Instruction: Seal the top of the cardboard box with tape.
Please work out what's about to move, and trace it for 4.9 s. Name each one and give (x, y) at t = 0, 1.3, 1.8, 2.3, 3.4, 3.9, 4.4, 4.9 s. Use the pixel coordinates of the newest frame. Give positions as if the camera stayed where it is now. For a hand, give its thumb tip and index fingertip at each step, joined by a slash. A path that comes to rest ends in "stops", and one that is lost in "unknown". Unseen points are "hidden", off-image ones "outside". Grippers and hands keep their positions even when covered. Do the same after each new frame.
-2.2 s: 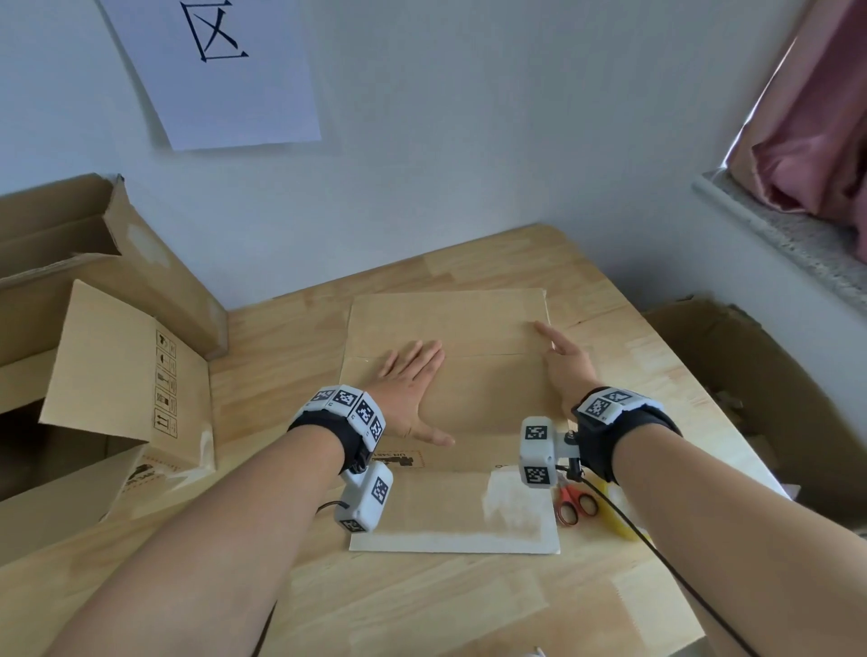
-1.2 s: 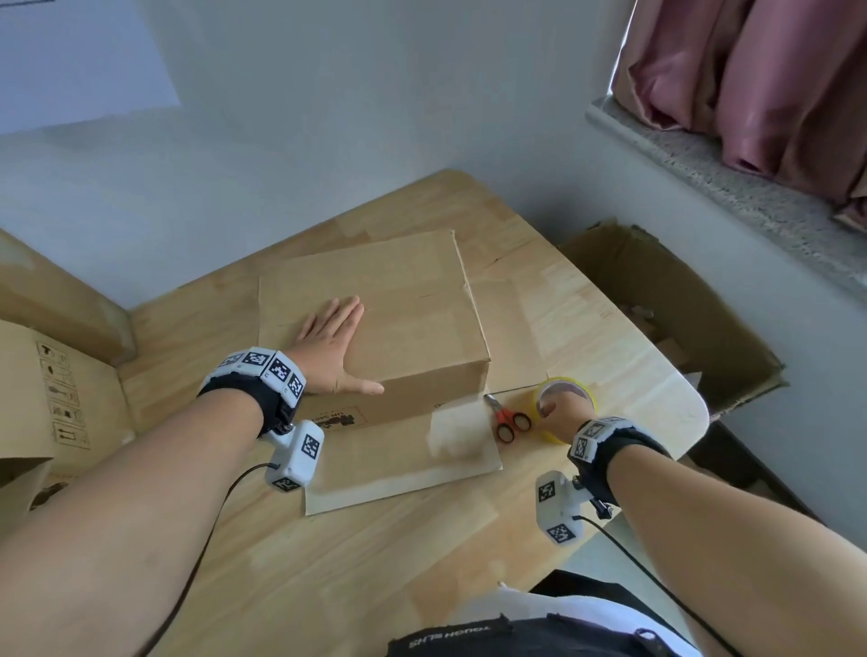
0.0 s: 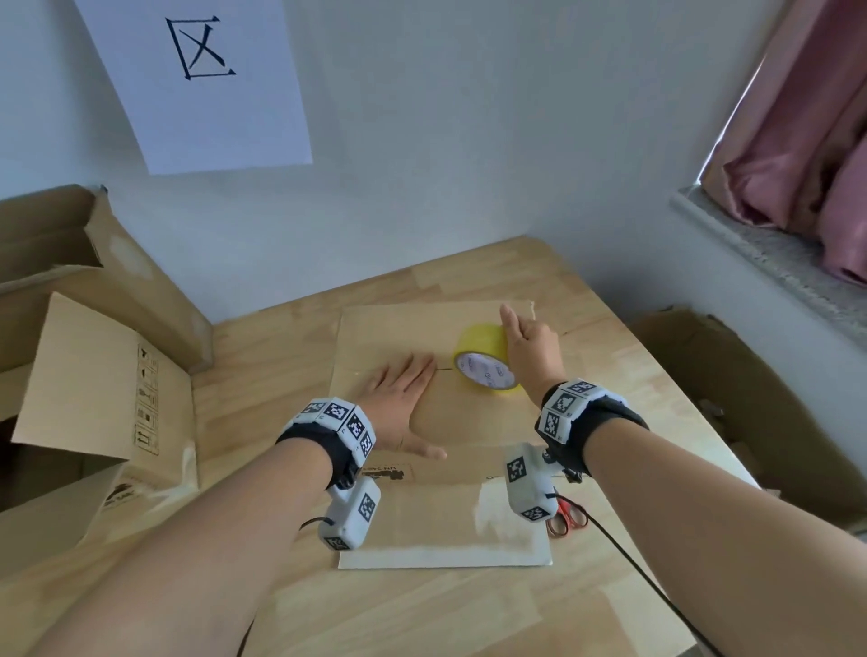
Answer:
yellow tape roll: (488, 360) (481, 362) (479, 355) (477, 358) (462, 354) (442, 347) (444, 351) (451, 358)
left hand: (446, 456)/(433, 360) (471, 328)/(480, 315) (442, 349)/(446, 331) (443, 349)/(441, 340) (428, 346)/(436, 314) (410, 337)/(423, 329) (415, 335)/(428, 332) (418, 341)/(435, 312)
right hand: (503, 306)/(521, 345) (488, 307)/(494, 350) (480, 329)/(479, 343) (462, 324)/(465, 350) (463, 343)/(459, 352) (452, 348)/(443, 349) (454, 339)/(446, 344) (455, 349)/(445, 354)

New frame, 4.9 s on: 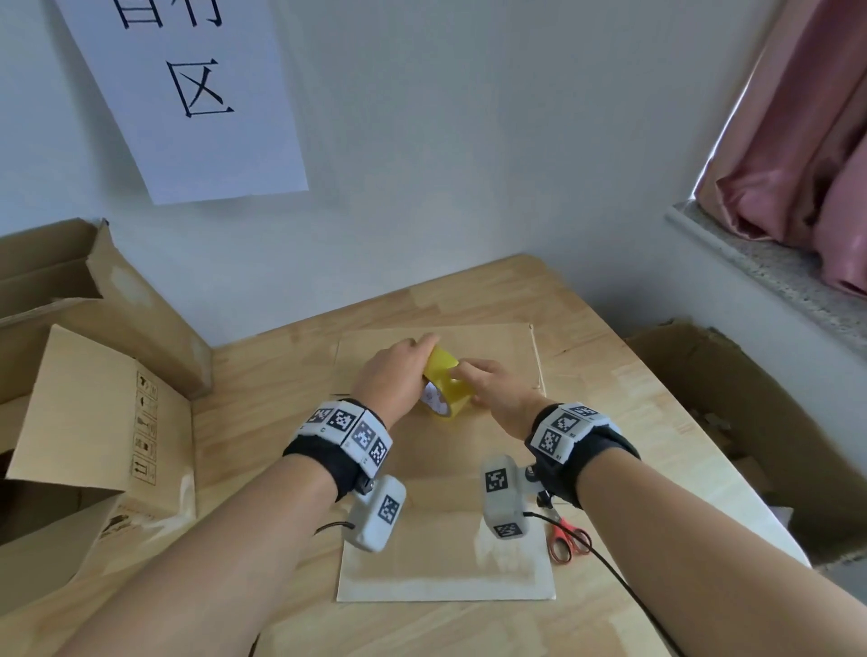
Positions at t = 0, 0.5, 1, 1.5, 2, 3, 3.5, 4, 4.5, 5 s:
yellow tape roll: (446, 383) (439, 377) (445, 390) (435, 379) (445, 394) (446, 397) stops
left hand: (414, 365)/(431, 335) (419, 362)/(430, 361) (414, 369)/(427, 351) (420, 368)/(425, 367) (416, 380)/(433, 360) (410, 386)/(419, 362) stops
right hand: (451, 372)/(441, 378) (456, 364)/(450, 368) (448, 368)/(442, 377) (452, 369)/(446, 375) (447, 365)/(438, 375) (446, 370)/(446, 374) (454, 372)/(451, 381) (449, 374)/(449, 385) (459, 381)/(460, 384) (457, 375)/(460, 385)

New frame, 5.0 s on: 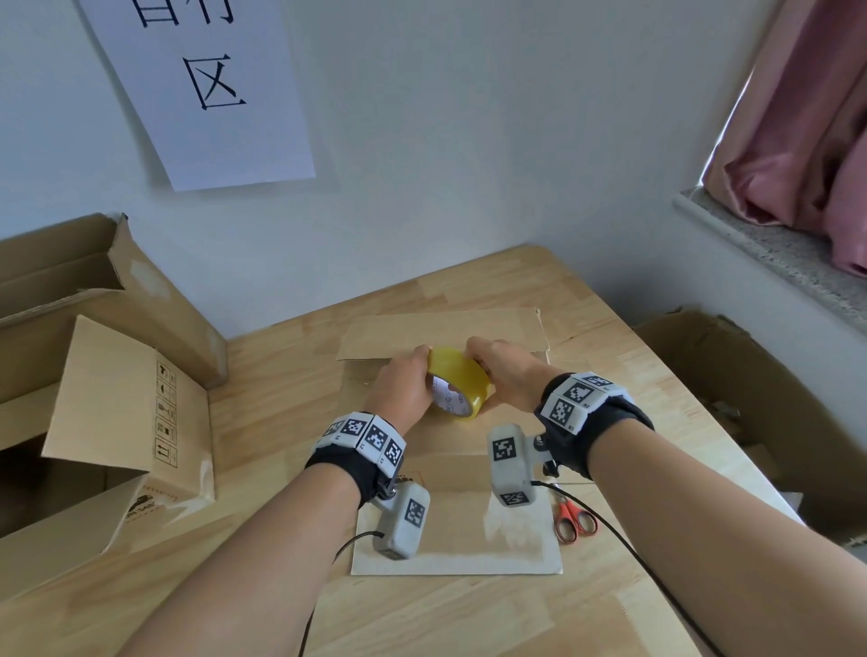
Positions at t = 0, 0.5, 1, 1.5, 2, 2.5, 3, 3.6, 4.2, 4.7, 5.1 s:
yellow tape roll: (458, 382) (451, 380) (443, 385) (441, 394) (448, 403) (445, 390) (445, 394) (447, 394) (439, 395) (448, 406) (449, 390)
left hand: (423, 372)/(429, 352) (420, 369)/(424, 346) (421, 347)/(431, 338) (422, 356)/(426, 362) (420, 353)/(430, 349) (428, 350)/(433, 347) (430, 366)/(438, 362) (432, 366)/(440, 354) (423, 355)/(425, 358) (424, 353)/(434, 350) (422, 372)/(418, 375)
right hand: (463, 357)/(466, 367) (468, 381)/(448, 379) (441, 381)/(426, 374) (436, 388)/(421, 378) (441, 389)/(423, 375) (440, 384)/(425, 371) (438, 385)/(426, 374) (439, 385)/(429, 372) (436, 389)/(421, 375) (439, 392)/(422, 379) (446, 385)/(431, 377)

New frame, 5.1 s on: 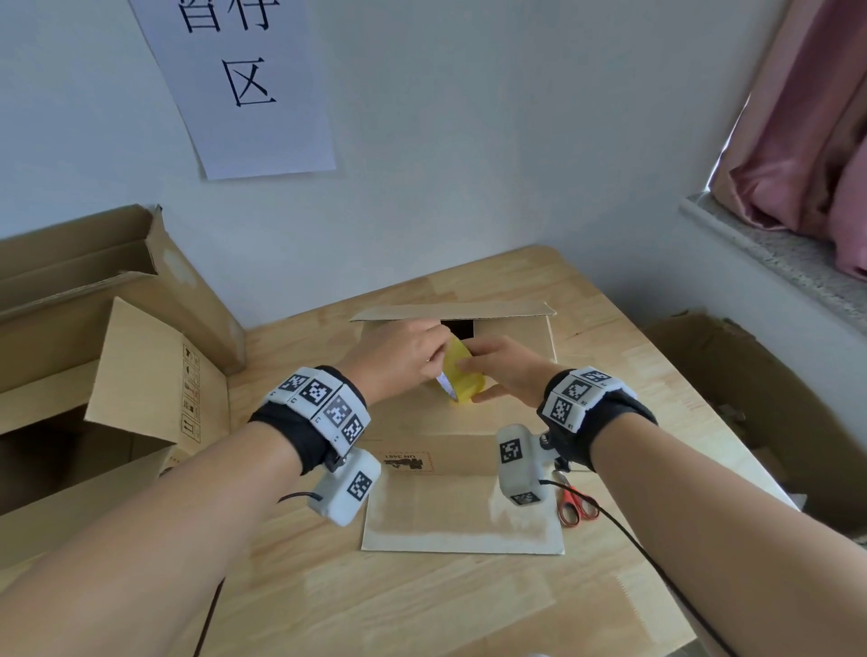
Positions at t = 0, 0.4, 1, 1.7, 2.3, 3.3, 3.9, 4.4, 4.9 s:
yellow tape roll: (461, 370) (454, 368) (471, 378) (473, 379) (474, 384) stops
left hand: (436, 351)/(431, 355) (434, 339)/(431, 339) (428, 365)/(461, 320) (440, 357)/(467, 323) (442, 363)/(470, 331) (443, 367)/(474, 337) stops
right hand: (457, 366)/(444, 359) (453, 368)/(444, 355) (461, 350)/(457, 360) (471, 369)/(464, 371) (463, 373)/(455, 379) (462, 380)/(454, 378) (459, 376)/(452, 377) (459, 379)/(454, 381) (466, 382)/(455, 378)

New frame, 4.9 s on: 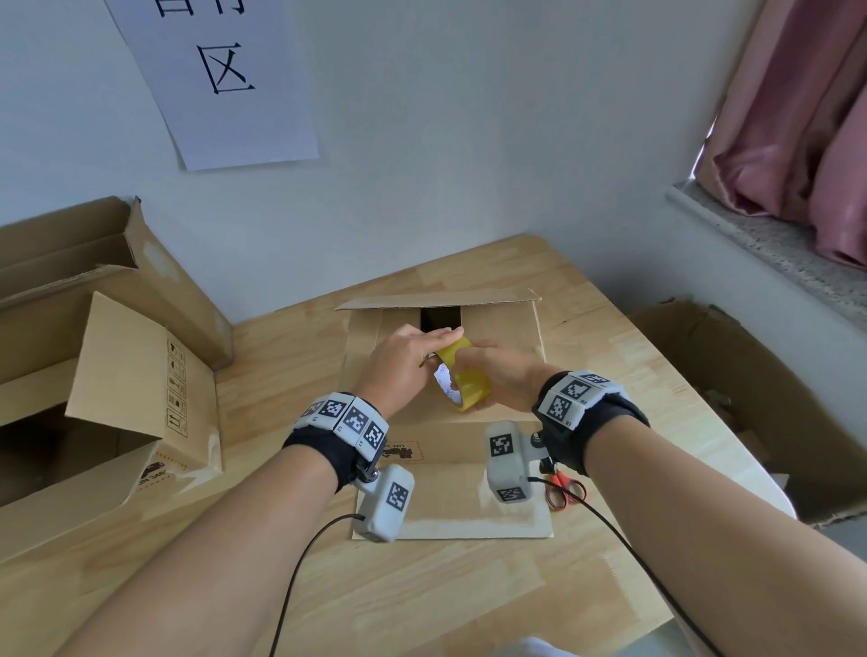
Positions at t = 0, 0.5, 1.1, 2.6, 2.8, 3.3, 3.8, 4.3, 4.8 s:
yellow tape roll: (462, 375) (454, 365) (453, 371) (453, 365) (452, 364) (450, 359) (457, 365) (474, 377) (477, 382)
left hand: (423, 358)/(460, 325) (409, 349)/(448, 319) (433, 356)/(434, 351) (435, 343)/(431, 347) (430, 335)/(432, 345) (434, 333)/(433, 335) (428, 371)/(452, 317) (430, 362)/(446, 328) (436, 366)/(471, 323)
right hand: (452, 368)/(441, 365) (456, 382)/(439, 371) (440, 377)/(433, 369) (443, 387)/(435, 369) (440, 382)/(442, 375) (439, 368)/(441, 370) (465, 386)/(450, 375) (473, 363)/(462, 368) (489, 381)/(467, 382)

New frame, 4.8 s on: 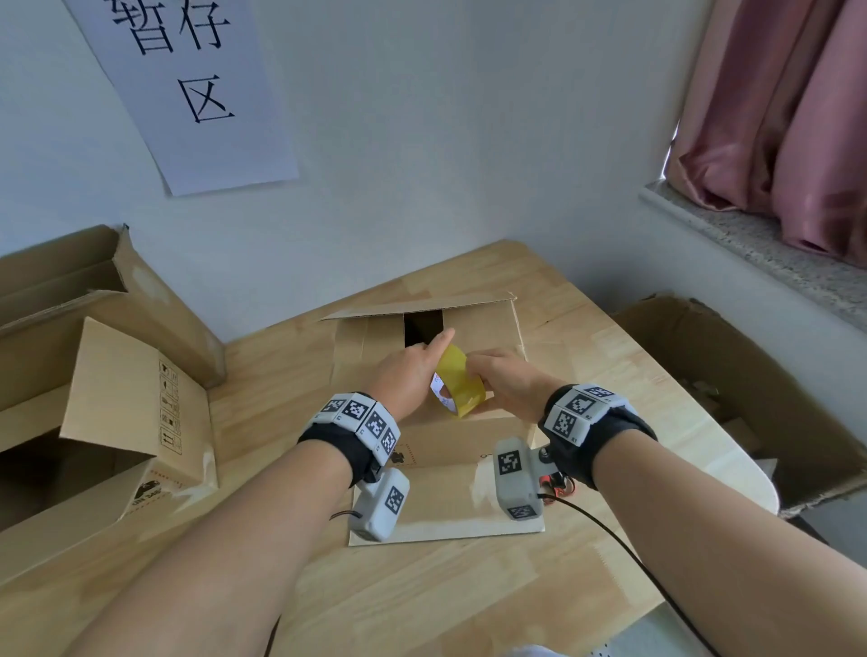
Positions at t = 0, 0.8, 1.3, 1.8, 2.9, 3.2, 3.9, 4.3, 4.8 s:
left hand: (418, 368)/(450, 325) (417, 371)/(438, 326) (413, 371)/(434, 325) (416, 370)/(436, 324) (427, 339)/(441, 340) (425, 343)/(425, 352) (424, 348)/(424, 353) (430, 341)/(427, 347) (429, 352)/(424, 355)
right hand: (468, 378)/(447, 381) (463, 365)/(453, 373) (455, 357)/(444, 369) (464, 361)/(454, 373) (446, 377)/(437, 375) (441, 380)/(433, 379) (446, 375)/(435, 373) (445, 369)/(435, 366) (445, 362)/(434, 366)

